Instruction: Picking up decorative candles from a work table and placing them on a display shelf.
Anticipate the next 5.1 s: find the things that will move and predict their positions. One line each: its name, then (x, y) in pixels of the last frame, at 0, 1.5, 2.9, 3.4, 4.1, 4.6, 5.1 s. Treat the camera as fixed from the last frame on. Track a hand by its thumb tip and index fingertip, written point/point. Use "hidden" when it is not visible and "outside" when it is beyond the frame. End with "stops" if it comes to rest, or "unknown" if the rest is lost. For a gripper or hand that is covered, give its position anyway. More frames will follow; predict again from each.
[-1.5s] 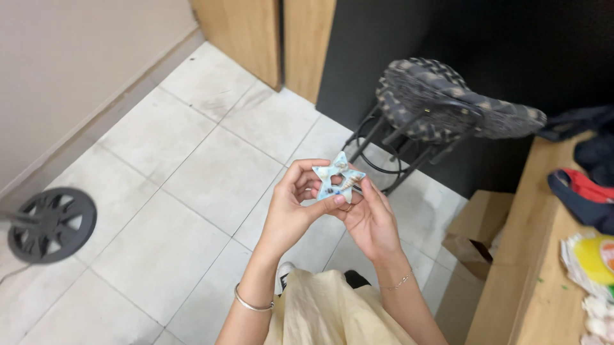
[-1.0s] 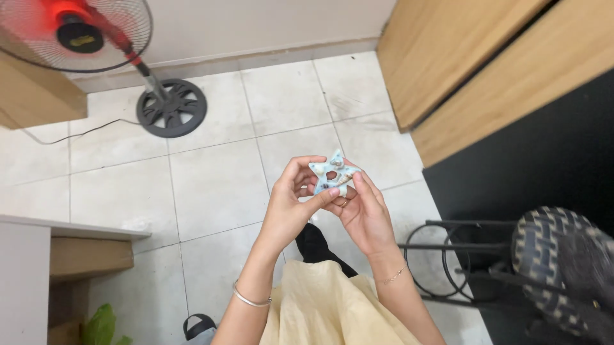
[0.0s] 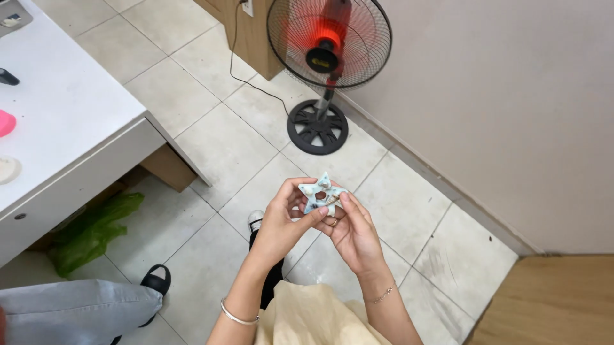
light blue star-shaped candle: (321, 195) outside outside outside outside outside outside
left hand: (327, 211)/(318, 183) outside outside outside outside outside outside
right hand: (348, 194)/(327, 183) outside outside outside outside outside outside

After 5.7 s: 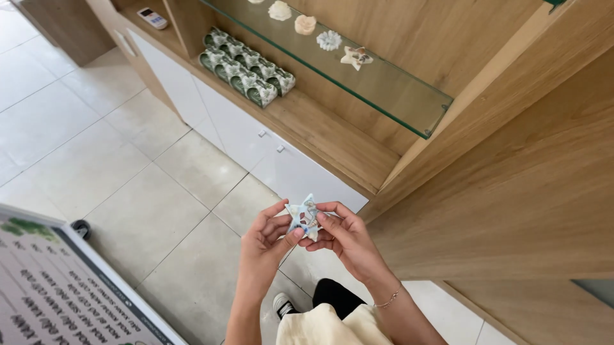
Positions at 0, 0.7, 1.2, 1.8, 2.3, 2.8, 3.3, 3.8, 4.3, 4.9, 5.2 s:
light blue star-shaped candle: (304, 218) (388, 97) (390, 84) (392, 80) (386, 78) (387, 81) (389, 80) (389, 80) hidden hidden hidden
left hand: (300, 231)/(287, 201) (305, 140)/(309, 131) (332, 101)/(338, 96) (320, 93)/(328, 92) (308, 93)/(316, 92) (307, 91)/(316, 91) (299, 91)/(307, 93) (336, 145)/(345, 152) (408, 267)/(416, 273) outside outside
right hand: (323, 214)/(312, 210) (401, 88)/(397, 88) (401, 71)/(398, 76) (382, 76)/(400, 70) (377, 79)/(393, 71) (375, 82)/(395, 74) (388, 89)/(416, 78) (353, 202)/(362, 206) (393, 320)/(401, 328) outside outside

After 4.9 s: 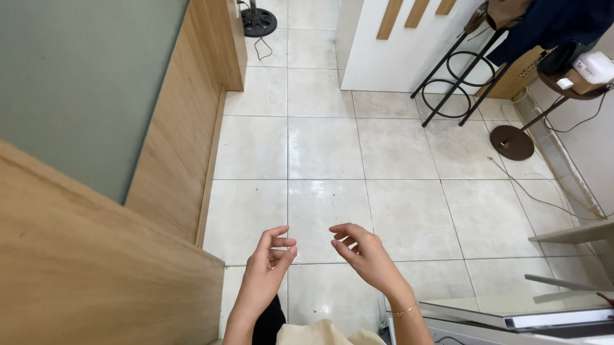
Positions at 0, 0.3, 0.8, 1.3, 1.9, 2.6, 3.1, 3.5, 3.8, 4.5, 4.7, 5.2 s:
left hand: (295, 249)/(287, 229) (283, 155)/(270, 137) (276, 53)/(270, 42) outside outside outside outside outside outside outside outside outside
right hand: (333, 242)/(330, 233) (321, 146)/(320, 143) (309, 47)/(311, 47) outside outside outside outside outside outside outside outside outside

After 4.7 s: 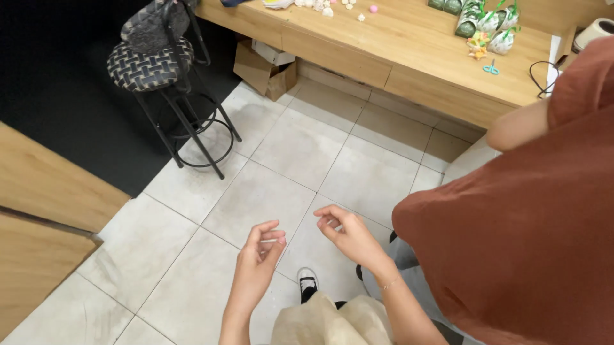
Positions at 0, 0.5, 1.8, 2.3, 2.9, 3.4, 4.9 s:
green square frame candle with flowers: hidden outside outside outside outside (325, 4) outside
left hand: (282, 241)/(278, 223) (283, 132)/(281, 126) outside outside (323, 2)/outside (321, 7)/(317, 7) outside
right hand: (319, 223)/(316, 216) (317, 118)/(314, 116) outside outside outside/(337, 3) (329, 16)/(335, 10) outside

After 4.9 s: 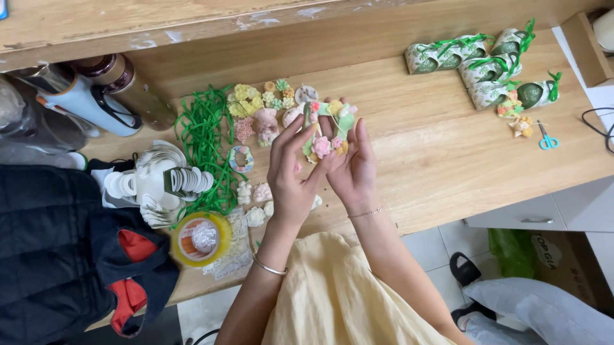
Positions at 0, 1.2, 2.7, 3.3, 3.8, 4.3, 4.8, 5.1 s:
green square frame candle with flowers: (328, 129) (350, 156) (357, 166) (311, 152) (356, 173) (369, 173) (386, 174) (380, 183)
left hand: (332, 154)/(310, 126) (343, 131)/(338, 129) (349, 190)/(363, 165) (294, 147)/(287, 137) (347, 165)/(339, 148) (352, 149)/(345, 134) (387, 220)/(347, 139) (380, 213)/(343, 154)
right hand: (366, 123)/(343, 100) (386, 138)/(352, 117) (382, 155)/(349, 149) (362, 175)/(354, 160) (397, 153)/(352, 141) (403, 157)/(366, 142) (413, 162)/(374, 151) (409, 162)/(374, 150)

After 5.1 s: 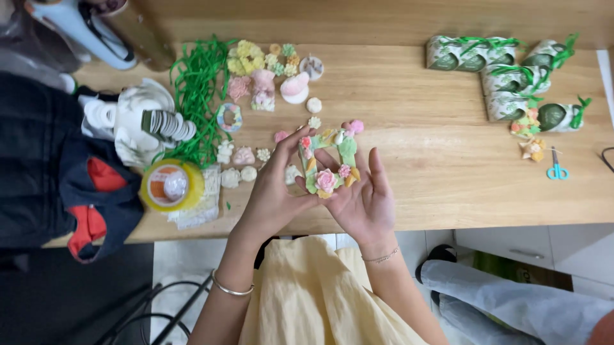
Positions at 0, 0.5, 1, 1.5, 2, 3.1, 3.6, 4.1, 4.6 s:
green square frame candle with flowers: (329, 162) (274, 190) outside outside outside outside outside outside outside
left hand: (332, 197)/(305, 126) (287, 220)/(239, 172) outside outside outside outside outside outside outside
right hand: (376, 152)/(341, 131) (316, 162)/(278, 155) (221, 318)/(173, 330) outside outside outside outside outside outside

